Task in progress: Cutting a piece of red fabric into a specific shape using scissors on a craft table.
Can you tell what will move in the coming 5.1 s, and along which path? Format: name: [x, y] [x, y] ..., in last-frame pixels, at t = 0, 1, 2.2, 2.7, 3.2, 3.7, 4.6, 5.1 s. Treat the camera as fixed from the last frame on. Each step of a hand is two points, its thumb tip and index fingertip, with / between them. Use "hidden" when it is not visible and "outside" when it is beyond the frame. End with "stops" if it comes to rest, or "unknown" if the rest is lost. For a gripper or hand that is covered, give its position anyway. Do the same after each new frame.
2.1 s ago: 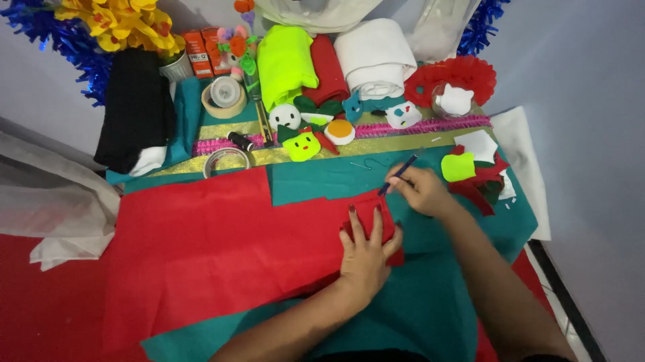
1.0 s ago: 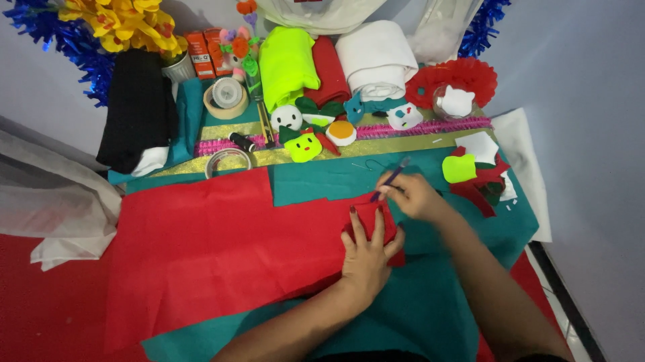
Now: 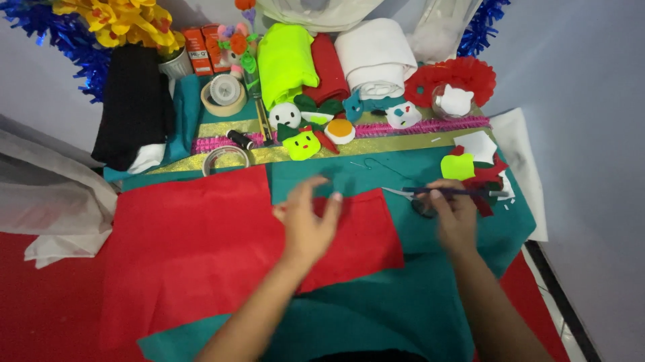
blue pen: [453, 191] [381, 203] [364, 241] [360, 242] [364, 259] [370, 274] [361, 243] [369, 270]
left hand: [337, 200]/[327, 182] [337, 220]/[354, 209] [360, 213]/[351, 193] [358, 220]/[364, 181] [355, 219]/[367, 177] [357, 216]/[365, 176] [359, 218]/[368, 177] [355, 216]/[358, 186]
right hand: [434, 189]/[428, 187] [367, 213]/[362, 215] [354, 228]/[357, 229] [349, 227]/[354, 231] [355, 241]/[360, 247] [359, 257]/[366, 263] [350, 228]/[354, 230] [359, 252]/[363, 260]

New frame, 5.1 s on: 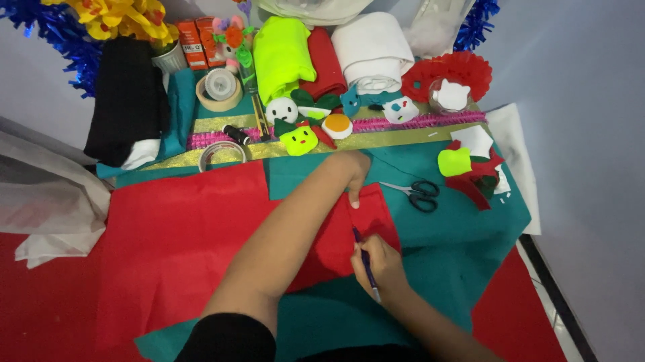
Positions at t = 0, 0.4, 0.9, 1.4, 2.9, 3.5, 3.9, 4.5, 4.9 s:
blue pen: [367, 264] [366, 269] [368, 272] [416, 273] [356, 171] [392, 184] [381, 203] [389, 187] [375, 182]
small red fabric square: [369, 211] [369, 211] [369, 211] [369, 211] [369, 211] [369, 211] [368, 210] [368, 189] [353, 177]
left hand: [352, 211]/[355, 182] [352, 213]/[356, 178] [352, 211]/[359, 178] [362, 179]/[357, 176] [371, 267]/[361, 223] [369, 266]/[361, 226] [371, 268]/[377, 251] [359, 243]/[351, 221] [353, 187]/[348, 173]
right hand: [357, 247]/[361, 255] [356, 251]/[361, 259] [356, 254]/[363, 261] [399, 249]/[395, 234] [344, 182]/[345, 190] [375, 178]/[365, 175] [365, 207]/[368, 198] [377, 179]/[382, 175] [356, 178]/[361, 169]

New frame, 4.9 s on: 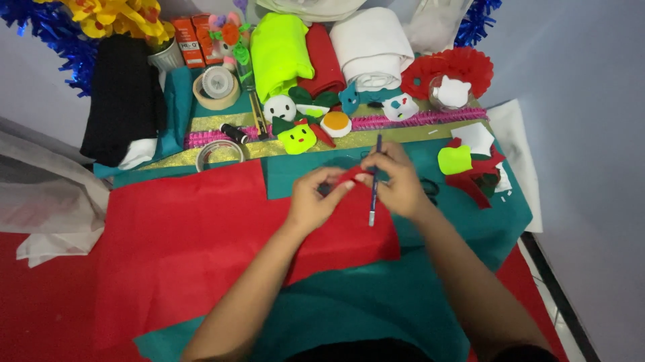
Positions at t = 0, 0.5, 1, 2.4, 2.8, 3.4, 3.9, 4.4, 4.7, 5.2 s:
blue pen: [375, 181] [402, 177] [398, 171] [388, 203] [389, 204] [386, 209] [388, 206] [394, 201] [386, 208] [483, 188]
small red fabric square: [352, 177] [317, 171] stops
left hand: [353, 186]/[347, 171] [310, 180]/[322, 168] [337, 194]/[316, 163] [348, 196]/[319, 161] [348, 197]/[319, 162] [347, 196]/[319, 161] [346, 196]/[321, 161] [348, 196]/[319, 160] [348, 196]/[318, 160] [334, 183]/[312, 158]
right hand: [356, 177]/[361, 168] [373, 180]/[370, 173] [376, 179]/[369, 184] [362, 214]/[361, 223] [367, 215]/[364, 224] [359, 219]/[358, 227] [360, 213]/[358, 222] [368, 212]/[365, 218] [362, 218]/[361, 226] [444, 179]/[433, 184]

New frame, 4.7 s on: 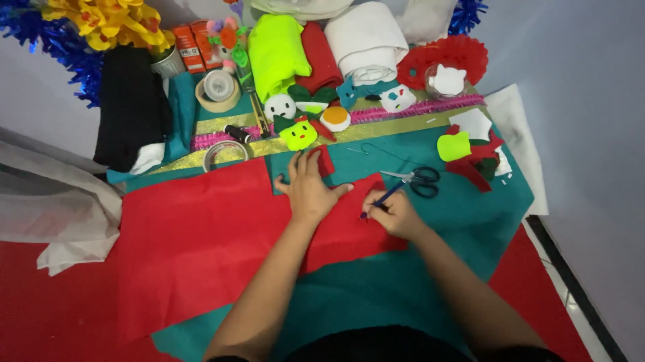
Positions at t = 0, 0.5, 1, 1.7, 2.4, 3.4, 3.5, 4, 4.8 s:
blue pen: [387, 195] [480, 170] [399, 170] [382, 176] [382, 174] [376, 168] [374, 170] [404, 160] [377, 170]
left hand: [349, 186]/[319, 153] [335, 175]/[313, 152] [332, 176]/[304, 148] [324, 177]/[300, 148] [324, 177]/[301, 146] [342, 183]/[306, 146] stops
right hand: [364, 207]/[364, 214] [441, 163]/[432, 169] [375, 176]/[371, 176] [361, 186]/[356, 187] [360, 183]/[354, 184] [356, 179]/[354, 183] [356, 182]/[354, 181] [382, 170]/[378, 173] [358, 181]/[354, 183]

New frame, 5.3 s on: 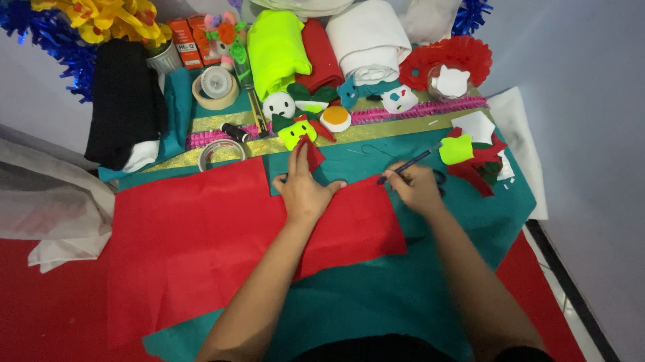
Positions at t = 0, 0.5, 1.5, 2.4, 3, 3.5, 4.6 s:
blue pen: [408, 165] [384, 169] [404, 168] [397, 170] [384, 172] [425, 167] [406, 166]
left hand: [344, 186]/[305, 144] [344, 185]/[305, 144] [344, 185]/[304, 145] [346, 185]/[305, 144] [345, 186]/[305, 145] [345, 186]/[305, 144] [365, 202]/[362, 179]
right hand: [387, 173]/[385, 176] [363, 177]/[360, 180] [379, 173]/[377, 178] [373, 177]/[370, 181] [360, 180]/[357, 182] [399, 171]/[396, 175] [380, 200]/[378, 182]

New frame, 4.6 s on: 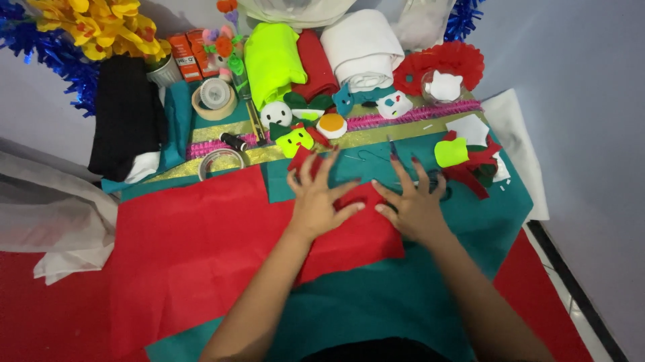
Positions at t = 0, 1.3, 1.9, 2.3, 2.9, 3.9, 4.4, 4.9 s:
large red fabric sheet: [232, 253] [232, 253] [243, 246] [237, 248] [242, 248] [262, 258] [213, 268] [201, 140]
black-handled scissors: [431, 185] [428, 216] [394, 213] [388, 210] [420, 219] [439, 219] [438, 230] [418, 230]
left hand: [362, 206]/[359, 185] [344, 192]/[348, 191] [233, 208]/[226, 202] [298, 355]/[321, 345] [336, 231]/[351, 218] [133, 320]/[147, 262] [31, 339]/[25, 323] [2, 73]/[36, 30]
right hand: [377, 205]/[376, 186] [426, 235]/[431, 202] [382, 222]/[388, 207] [375, 216]/[381, 206] [408, 225]/[409, 212] [422, 221]/[428, 202] [422, 237]/[426, 218] [399, 233]/[404, 217]

